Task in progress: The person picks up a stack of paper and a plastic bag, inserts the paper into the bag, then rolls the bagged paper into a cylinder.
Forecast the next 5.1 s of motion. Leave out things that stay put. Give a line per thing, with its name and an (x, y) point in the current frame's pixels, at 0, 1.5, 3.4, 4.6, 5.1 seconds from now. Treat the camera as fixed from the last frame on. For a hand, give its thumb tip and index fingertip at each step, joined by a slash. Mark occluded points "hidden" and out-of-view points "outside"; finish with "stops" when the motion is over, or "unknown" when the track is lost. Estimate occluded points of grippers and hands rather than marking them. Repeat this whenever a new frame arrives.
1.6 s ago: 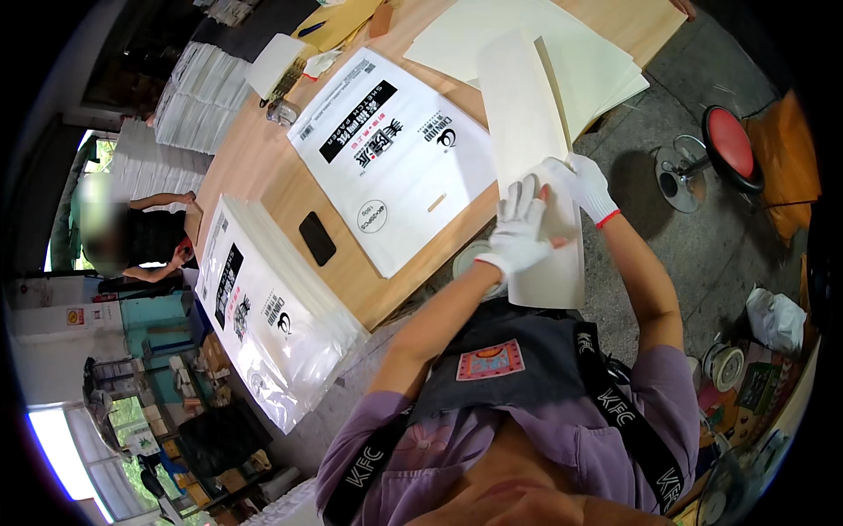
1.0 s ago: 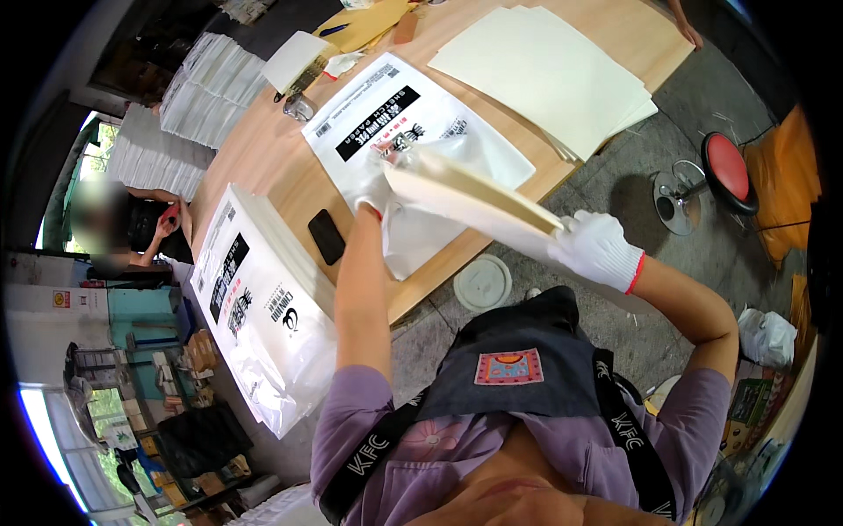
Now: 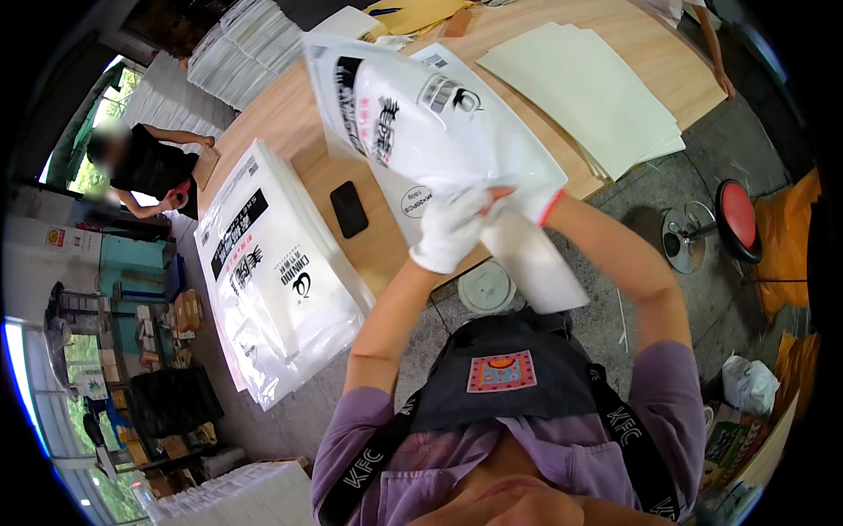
stack of cream paper: (516, 243) (462, 215) hidden hidden hidden
printed plastic bag: (421, 129) (270, 270) stops
stack of cream paper: (580, 95) (580, 95) (585, 118) (562, 175) (559, 234)
printed plastic bag: (415, 204) (415, 204) (415, 204) (433, 142) (440, 139)
left hand: (488, 215)/(495, 205) (418, 347)/(416, 340) (558, 175)/(567, 182) (482, 198)/(476, 197) (434, 123)/(433, 122)
right hand: (490, 187)/(499, 179) (580, 269)/(574, 260) (609, 195)/(611, 192) (605, 221)/(615, 217) (605, 264)/(612, 261)

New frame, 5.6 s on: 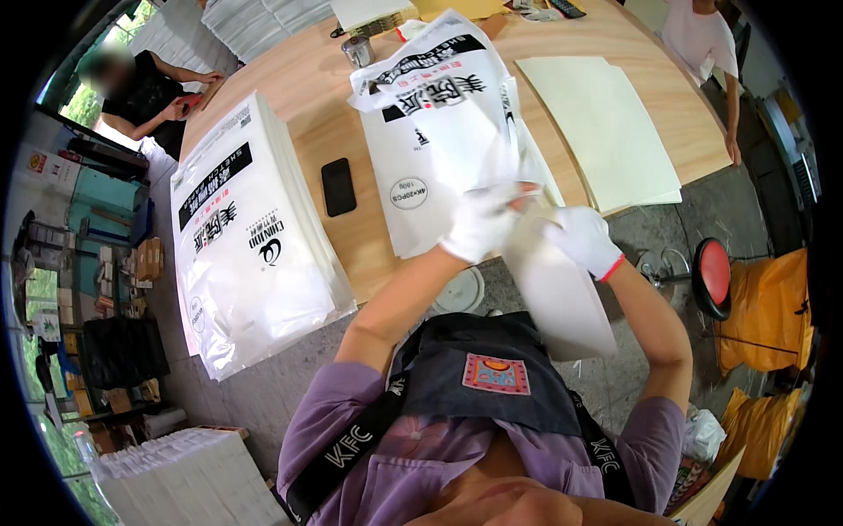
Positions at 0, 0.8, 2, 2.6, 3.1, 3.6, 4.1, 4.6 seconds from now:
stack of cream paper: (543, 263) (523, 224) (451, 213) (411, 211) (229, 236) hidden hidden hidden
printed plastic bag: (448, 112) (494, 132) (452, 214) (411, 211) (228, 241) (237, 235) stops
stack of cream paper: (595, 131) (595, 131) (595, 131) (595, 131) (595, 131) (595, 131) (641, 134) (595, 225)
left hand: (511, 201)/(520, 186) (574, 235)/(589, 224) (391, 323)/(388, 320) (358, 283)/(356, 262) (183, 339)/(190, 331) (390, 340)/(393, 340) (559, 212)/(558, 216) (500, 210)/(502, 214)
right hand: (547, 228)/(562, 233) (530, 206)/(527, 194) (555, 297)/(562, 300) (497, 280)/(483, 275) (289, 264)/(315, 270) (582, 215)/(593, 202) (618, 189)/(621, 191) (624, 234)/(613, 227)

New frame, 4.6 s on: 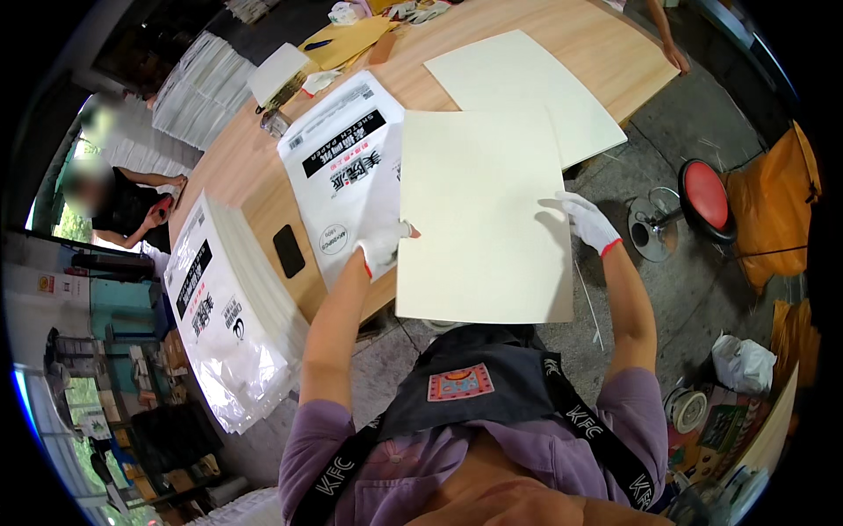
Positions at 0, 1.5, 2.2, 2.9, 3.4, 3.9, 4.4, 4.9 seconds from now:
stack of cream paper: (483, 217) (350, 274) (370, 290) (359, 297) (355, 276) (282, 283) (221, 319) hidden
printed plastic bag: (353, 171) (350, 178) (330, 193) (353, 227) (370, 271) (301, 274) (216, 322) (222, 315)
stack of cream paper: (533, 85) (533, 85) (533, 85) (533, 85) (533, 85) (533, 85) (533, 85) (542, 103)
left hand: (418, 228)/(425, 230) (389, 228)/(389, 222) (441, 213)/(451, 193) (366, 309)/(364, 299) (370, 389)/(362, 371) (285, 381)/(278, 360) (236, 424)/(226, 418) (375, 355)/(369, 342)
right hand: (565, 202)/(554, 198) (484, 283)/(501, 274) (461, 259)/(475, 249) (489, 254)/(488, 243) (496, 344)/(503, 332) (415, 305)/(407, 300) (261, 328)/(285, 332) (569, 159)/(582, 162)

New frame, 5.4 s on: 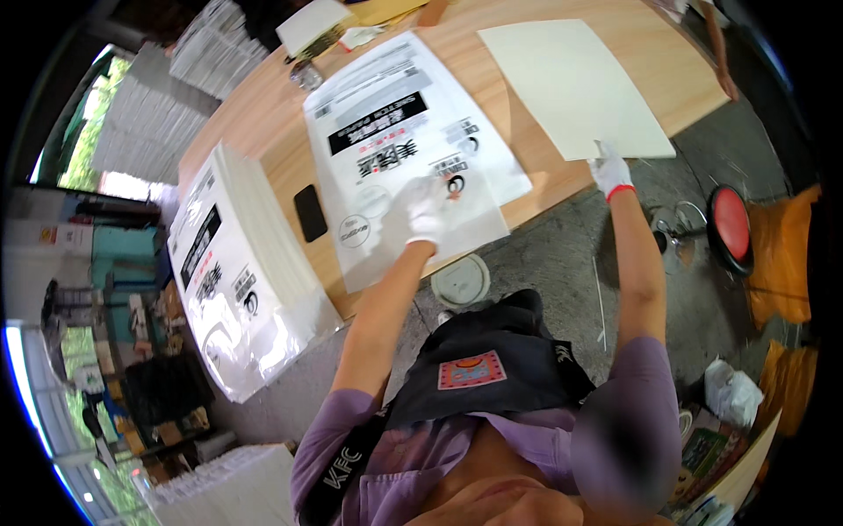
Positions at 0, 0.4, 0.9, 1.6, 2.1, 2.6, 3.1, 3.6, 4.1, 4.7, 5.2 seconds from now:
stack of cream paper: (577, 89) (567, 172) (566, 204) (524, 209) (483, 269) (484, 259) (437, 280) (403, 255) (405, 217) (184, 302) hidden
printed plastic bag: (398, 168) (397, 166) (397, 166) (395, 174) (394, 158) (406, 195) (411, 186) (422, 244) (423, 210) (198, 286) (225, 280)
stack of empty printed plastic bags: (474, 131) (474, 131) (474, 131) (474, 131) (474, 131) (474, 131) (474, 131) (474, 131) (474, 131) (474, 131) (398, 150)
left hand: (455, 193)/(446, 178) (521, 177)/(525, 188) (522, 222)/(511, 200) (416, 243)/(413, 236) (376, 143)/(383, 124) (534, 283)/(550, 267) (425, 281)/(426, 273) (385, 351)/(380, 343) (374, 316)/(379, 313) (170, 402)/(168, 386) (330, 366)/(337, 367)
right hand: (599, 146)/(607, 135) (567, 263)/(544, 267) (612, 209)/(600, 196) (568, 239)/(578, 235) (558, 301)/(569, 299) (498, 212)/(478, 213) (542, 229)/(546, 218) (551, 319)/(557, 320) (532, 254)/(526, 254) (289, 284)/(296, 290) (393, 265)/(402, 255)

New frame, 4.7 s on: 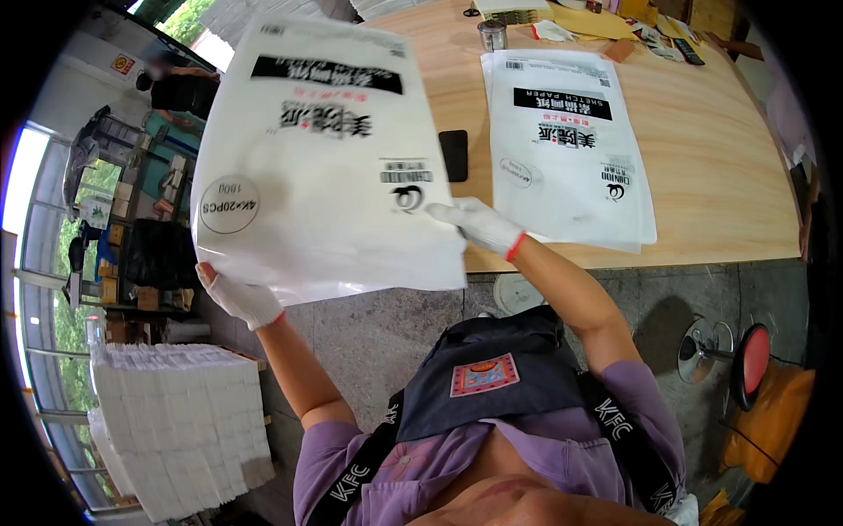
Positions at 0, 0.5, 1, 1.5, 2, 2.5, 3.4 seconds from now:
printed plastic bag: (323, 155) (359, 166) stops
stack of empty printed plastic bags: (566, 145) (560, 146) (572, 150) (587, 145) (595, 185) (583, 171) (663, 275)
left hand: (202, 266)/(211, 247) (379, 312)/(384, 316) (563, 248)/(571, 222) (567, 222)/(568, 208) (570, 187)/(569, 161) (556, 195)/(553, 190) (642, 260)/(645, 272)
right hand: (432, 207)/(424, 218) (524, 244)/(530, 240) (580, 305)/(580, 303) (621, 331)/(619, 329) (622, 337)/(621, 334) (615, 333)/(614, 331) (656, 329)/(656, 315)

